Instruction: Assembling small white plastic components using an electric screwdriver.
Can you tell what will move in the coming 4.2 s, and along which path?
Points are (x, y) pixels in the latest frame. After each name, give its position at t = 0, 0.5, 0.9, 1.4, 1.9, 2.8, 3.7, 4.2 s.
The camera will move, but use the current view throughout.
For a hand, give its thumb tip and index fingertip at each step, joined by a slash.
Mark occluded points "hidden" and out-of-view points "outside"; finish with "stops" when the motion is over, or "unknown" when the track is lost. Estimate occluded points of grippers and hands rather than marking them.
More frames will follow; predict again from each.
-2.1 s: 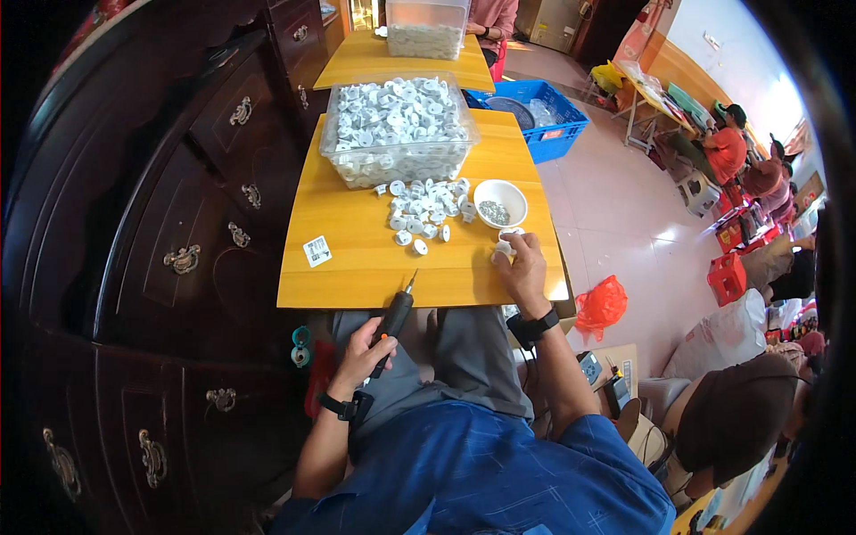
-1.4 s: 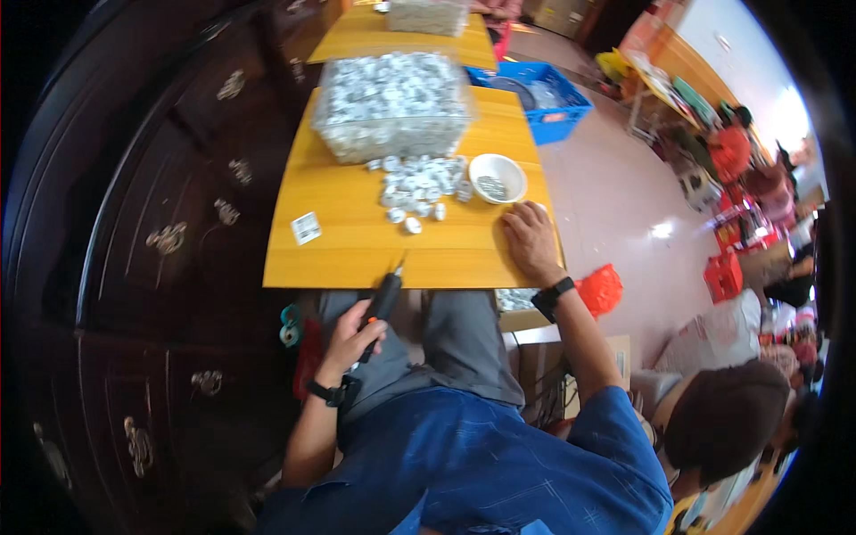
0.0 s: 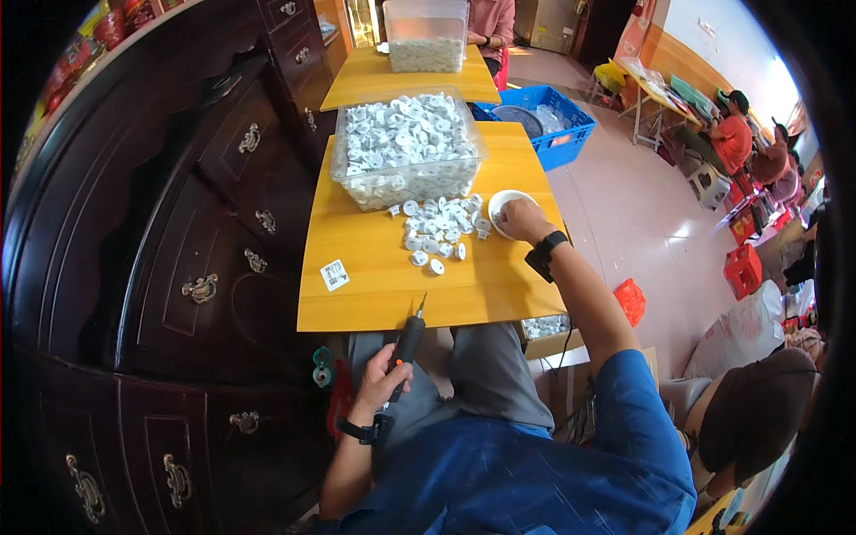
black electric screwdriver: (405, 350) (408, 349) (409, 347) (408, 347) (420, 349) (426, 349) (408, 342) (411, 342)
tiny metal screw: hidden hidden hidden hidden (484, 258) (451, 292) hidden hidden
right hand: (500, 219)/(507, 221) (506, 219)/(510, 217) (505, 214)/(508, 212) (507, 210)/(513, 208) (489, 247)/(487, 252) (456, 283)/(455, 279) (437, 269)/(440, 258) (436, 277)/(436, 273)

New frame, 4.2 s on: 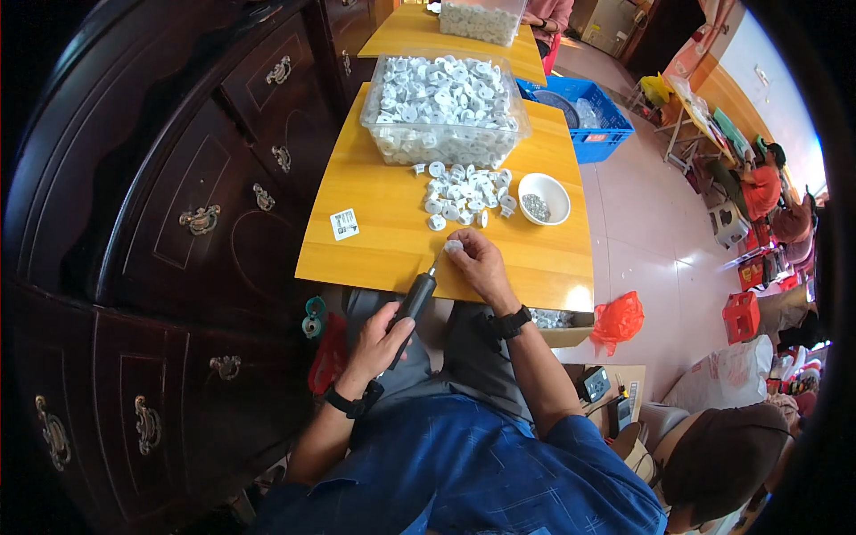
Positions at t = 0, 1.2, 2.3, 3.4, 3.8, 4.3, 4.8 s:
small white plastic component: (453, 247) (453, 248) (451, 251) (503, 243) stops
right hand: (449, 247)/(450, 242) (450, 250)/(450, 245) (448, 255)/(449, 251) (508, 234)/(509, 223) (532, 200)/(534, 199) (536, 190)/(539, 190) (542, 220)/(539, 215)

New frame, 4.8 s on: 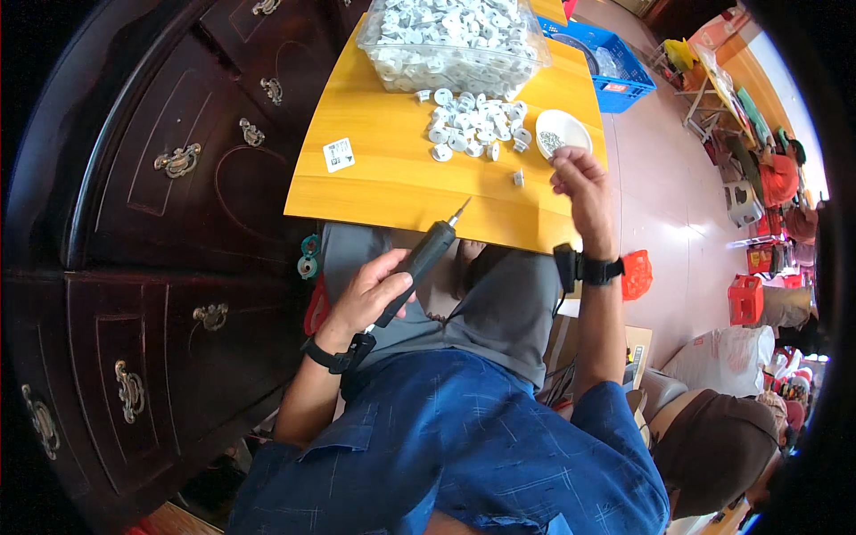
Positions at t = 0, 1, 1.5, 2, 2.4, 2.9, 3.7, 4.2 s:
black electric screwdriver: (419, 265) (451, 293) (449, 291) (440, 276) (438, 276) (440, 268) stops
small white plastic component: (518, 178) (518, 178) (518, 178) (518, 178) (516, 179) (499, 204) (494, 205) (491, 209)
tiny metal screw: (551, 159) (498, 246) (500, 242) (489, 211) (487, 212) hidden hidden hidden
left hand: (409, 275)/(420, 261) (437, 311)/(445, 293) (439, 308)/(448, 290) (431, 294)/(438, 275) (427, 293)/(435, 275) (430, 285)/(436, 268) stops
right hand: (560, 160)/(558, 155) (510, 239)/(508, 234) (511, 234)/(512, 226) (530, 186)/(537, 170) (514, 182)/(520, 168) (490, 204)/(495, 194) (485, 210)/(486, 198) (485, 211)/(484, 200)

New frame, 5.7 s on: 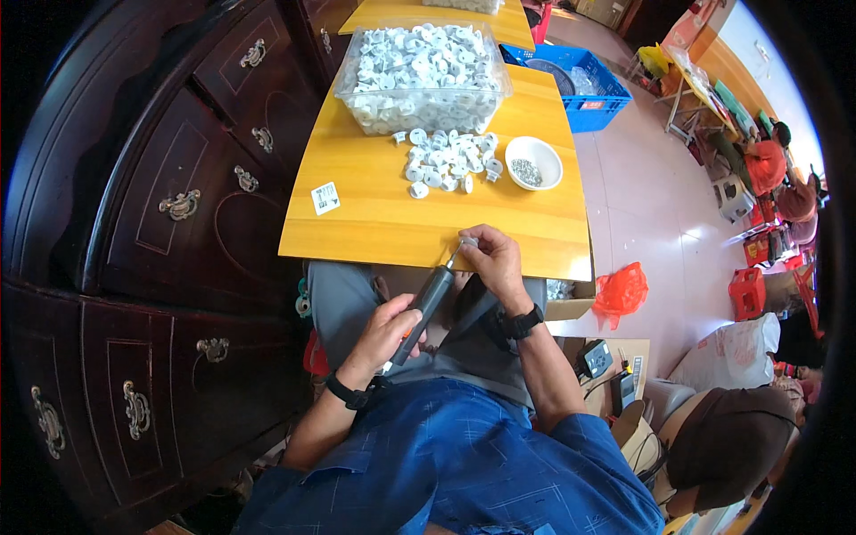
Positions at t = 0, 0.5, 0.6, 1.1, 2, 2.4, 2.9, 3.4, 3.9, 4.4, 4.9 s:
black electric screwdriver: (427, 304) (428, 303) (429, 301) (427, 299) (408, 282) (409, 290) (373, 296) (356, 300) (349, 301) (360, 304) (393, 312)
small white plastic component: (468, 242) (469, 240) (468, 239) (468, 240) (519, 222) (537, 207) stops
tiny metal screw: hidden hidden hidden hidden hidden hidden hidden hidden hidden (510, 166) (436, 247)
left hand: (418, 312)/(428, 308) (418, 310)/(430, 306) (418, 309)/(429, 305) (419, 307)/(429, 302) (406, 291)/(414, 288) (408, 302)/(413, 294) (372, 307)/(377, 302) (356, 311)/(362, 305) (350, 312)/(356, 302) (359, 317)/(365, 304) (388, 332)/(391, 307)
right hand: (464, 245)/(463, 237) (462, 245)/(462, 236) (462, 245)/(462, 236) (462, 245)/(462, 235) (513, 226)/(513, 212) (538, 168)/(537, 163) (521, 159)/(524, 159) (522, 156)/(526, 154) (524, 156)/(529, 153) (518, 160)/(514, 159) (447, 239)/(445, 236)

